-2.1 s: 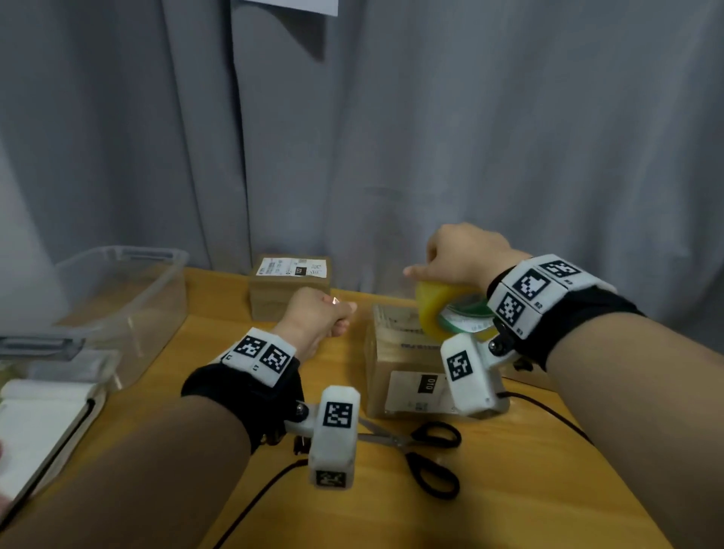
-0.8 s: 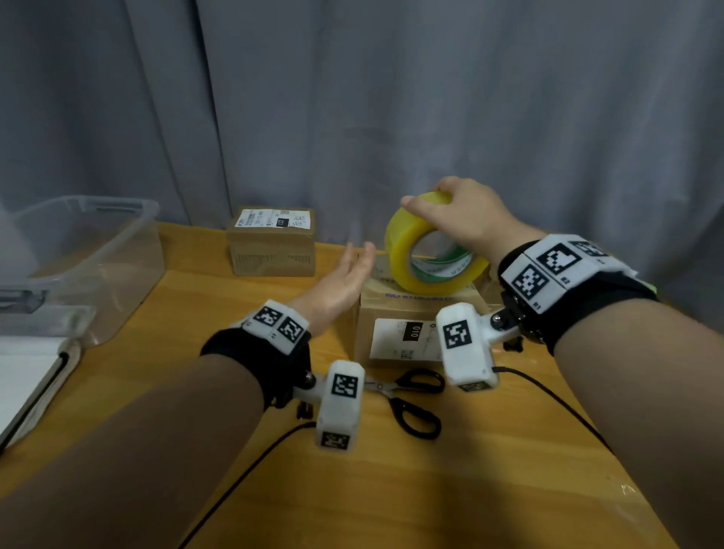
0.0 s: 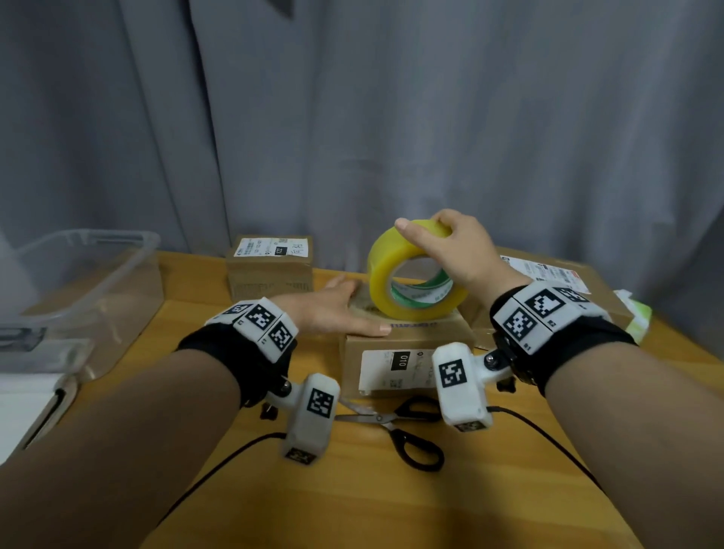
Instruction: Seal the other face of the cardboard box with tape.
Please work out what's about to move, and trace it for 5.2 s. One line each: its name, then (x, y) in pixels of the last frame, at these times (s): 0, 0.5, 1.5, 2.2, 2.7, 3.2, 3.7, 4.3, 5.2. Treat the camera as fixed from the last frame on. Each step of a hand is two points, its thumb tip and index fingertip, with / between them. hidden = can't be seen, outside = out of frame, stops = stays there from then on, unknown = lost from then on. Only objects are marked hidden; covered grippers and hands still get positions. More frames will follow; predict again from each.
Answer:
yellow tape roll: (417, 271) (382, 275) (419, 272) (410, 276) (484, 309) (477, 343) (466, 355) (479, 344) (467, 216)
small cardboard box with a side label: (405, 345) (365, 348) (369, 343) (375, 343) (379, 341) (379, 341) (379, 341) (389, 346) (423, 321)
left hand: (394, 334)/(367, 280) (333, 350)/(334, 275) (366, 335)/(332, 280) (383, 352)/(359, 306) (380, 356)/(358, 293) (401, 365)/(370, 301) (398, 347)/(375, 304) (442, 349)/(425, 286) (453, 293)/(401, 229)
right hand: (398, 219)/(426, 239) (360, 236)/(388, 239) (373, 238)/(400, 233) (365, 239)/(407, 232) (428, 280)/(462, 257) (425, 304)/(457, 307) (409, 310)/(453, 309) (433, 305)/(442, 293) (473, 195)/(494, 159)

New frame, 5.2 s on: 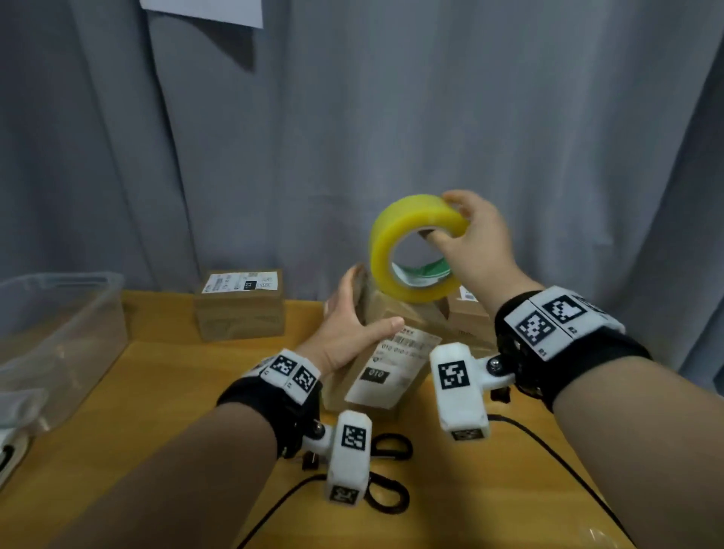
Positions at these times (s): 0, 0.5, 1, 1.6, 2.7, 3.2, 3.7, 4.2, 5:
yellow tape roll: (420, 248) (343, 260) (427, 271) (420, 274) (444, 307) (393, 267) (343, 300) (341, 275) (388, 311)
small cardboard box with a side label: (385, 349) (362, 360) (361, 353) (361, 353) (346, 355) (359, 347) (355, 377) (361, 370) (366, 374)
left hand: (410, 321)/(362, 262) (341, 315)/(329, 294) (340, 315)/(323, 279) (392, 351)/(356, 297) (397, 337)/(341, 289) (341, 291)/(350, 322) (311, 349)/(317, 349) (333, 351)/(322, 320) (363, 383)/(332, 340)
right hand: (424, 229)/(440, 196) (370, 237)/(347, 203) (440, 240)/(401, 215) (426, 241)/(392, 215) (456, 271)/(425, 247) (413, 238)/(406, 206) (346, 279)/(335, 246) (346, 250)/(310, 217) (386, 290)/(370, 265)

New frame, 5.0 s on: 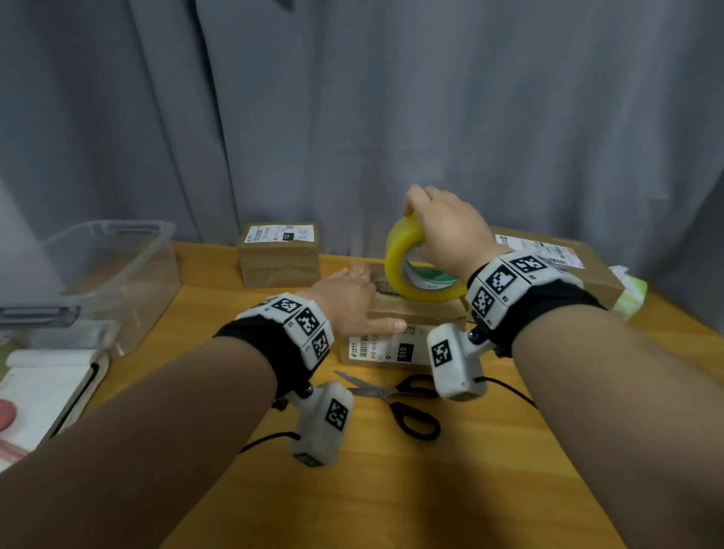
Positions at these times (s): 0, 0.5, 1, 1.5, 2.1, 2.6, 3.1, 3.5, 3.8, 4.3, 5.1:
yellow tape roll: (427, 258) (434, 252) (447, 238) (461, 249) (441, 253) (484, 243) (508, 303) (496, 325) (490, 329) (494, 321) (493, 215)
small cardboard box with a side label: (402, 319) (401, 318) (402, 317) (402, 317) (402, 317) (402, 317) (402, 317) (402, 317) (402, 317) (402, 318) (428, 317)
left hand: (400, 325)/(369, 287) (399, 325)/(378, 276) (393, 328)/(377, 273) (416, 326)/(395, 288) (431, 323)/(394, 278) (433, 322)/(404, 267) (433, 325)/(407, 270) (441, 325)/(425, 279) (470, 325)/(460, 288) (457, 340)/(471, 286) (451, 281)/(443, 250)
right hand: (425, 238)/(410, 212) (462, 255)/(462, 206) (483, 221)/(463, 180) (496, 233)/(470, 191) (471, 230)/(439, 195) (503, 218)/(488, 184) (541, 290)/(522, 253) (501, 300)/(480, 262) (491, 300)/(464, 272) (513, 315)/(522, 274) (502, 187)/(520, 169)

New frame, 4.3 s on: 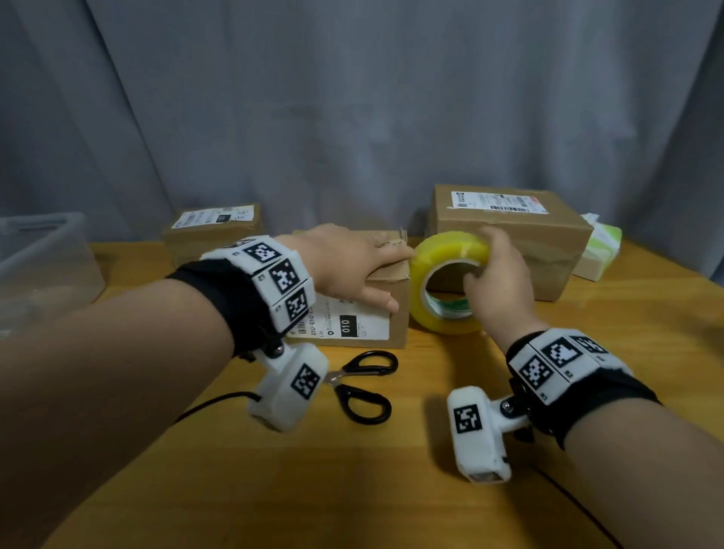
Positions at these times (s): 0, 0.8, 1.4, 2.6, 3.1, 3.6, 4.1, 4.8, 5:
yellow tape roll: (452, 283) (426, 149) (307, 159) (414, 185) (443, 243) (401, 245) (336, 213) (411, 207) (410, 205)
small cardboard box with a side label: (347, 290) (364, 279) (333, 282) (330, 266) (327, 270) (313, 261) (347, 297) (351, 294) (351, 293)
left hand: (404, 305)/(420, 244) (379, 228)/(371, 196) (305, 211)/(289, 199) (378, 254)/(347, 198) (381, 237)/(345, 207) (351, 220)/(335, 187) (309, 265)/(319, 262) (324, 265)/(308, 233) (344, 302)/(321, 239)
right hand: (473, 273)/(478, 226) (429, 109)/(451, 89) (332, 134)/(323, 81) (426, 145)/(388, 110) (470, 209)/(431, 179) (418, 215)/(427, 189) (356, 188)/(343, 127) (408, 188)/(364, 151) (420, 180)/(391, 146)

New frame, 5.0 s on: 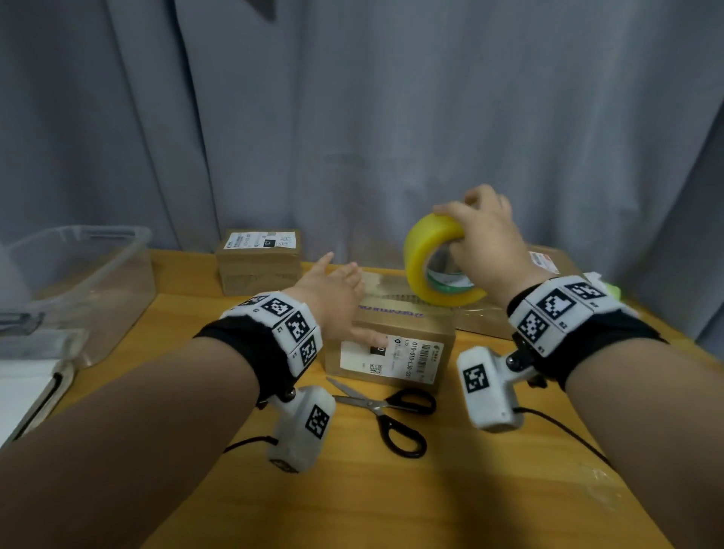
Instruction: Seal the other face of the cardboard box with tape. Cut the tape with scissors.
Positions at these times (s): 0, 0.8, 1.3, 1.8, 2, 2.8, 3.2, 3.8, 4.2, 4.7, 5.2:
yellow tape roll: (448, 260) (445, 261) (404, 255) (462, 270) (478, 299) (476, 344) (485, 343) (469, 345) (459, 346) stops
small cardboard box with a side label: (389, 328) (394, 330) (364, 321) (369, 323) (369, 323) (369, 323) (368, 323) (355, 321) stops
black-handled scissors: (381, 409) (381, 409) (381, 409) (381, 409) (381, 409) (381, 409) (381, 409) (381, 409) (381, 408) (447, 366) (486, 278)
left hand: (388, 339)/(364, 277) (426, 339)/(402, 288) (390, 319)/(367, 284) (396, 317)/(368, 274) (394, 320)/(370, 278) (451, 331)/(420, 291) (426, 323)/(416, 285) (395, 314)/(412, 296) (394, 315)/(391, 292) (396, 312)/(395, 295) (396, 325)/(397, 293)
right hand: (460, 242)/(437, 210) (436, 252)/(436, 206) (370, 223)/(411, 214) (420, 232)/(456, 239) (442, 263)/(476, 271) (440, 301)/(472, 303) (460, 299)/(492, 297) (468, 317)/(483, 292) (389, 414)/(401, 393) (467, 387)/(442, 353) (466, 290)/(483, 277)

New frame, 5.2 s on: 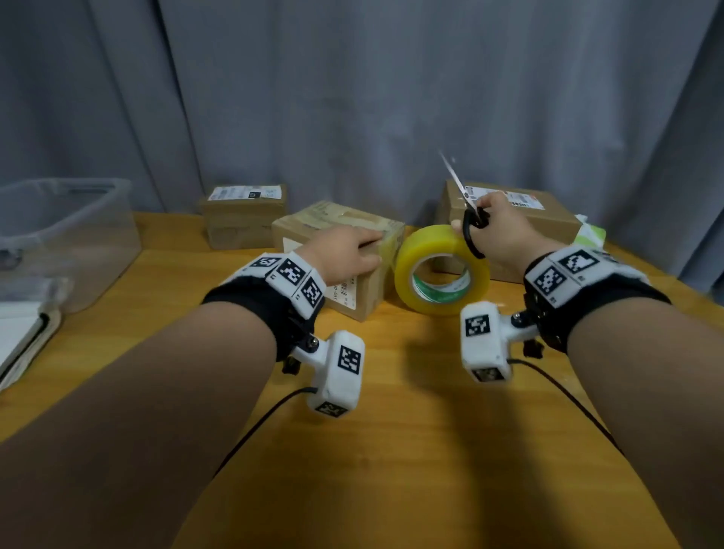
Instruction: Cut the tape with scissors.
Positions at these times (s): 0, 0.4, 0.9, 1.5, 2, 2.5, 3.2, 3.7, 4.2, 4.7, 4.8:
yellow tape roll: (441, 271) (419, 290) (361, 306) (348, 301) (312, 309) (317, 313) (330, 300) (335, 294) (329, 301) stops
small cardboard box with a side label: (338, 258) (361, 251) (367, 234) (427, 279) (418, 276) stops
black-handled scissors: (471, 208) (433, 246) (408, 253) (410, 225) (404, 228) (397, 230) (414, 198) (445, 292) (426, 305) (398, 299) (395, 300)
left hand: (382, 256)/(383, 228) (368, 247)/(376, 230) (368, 239)/(376, 261) (380, 240)/(367, 254) (344, 247)/(343, 258) (350, 248)/(344, 262) (359, 257)/(345, 262) (362, 260)/(347, 255) (363, 259)/(344, 261) (355, 266)/(341, 261) (353, 268)/(338, 259)
right hand: (450, 220)/(467, 209) (410, 272)/(421, 251) (358, 289)/(379, 268) (389, 241)/(407, 235) (384, 241)/(403, 238) (382, 245)/(408, 240) (382, 212)/(412, 204) (418, 277)/(446, 321) (394, 294)/(430, 329) (365, 287)/(396, 326) (364, 293)/(402, 321)

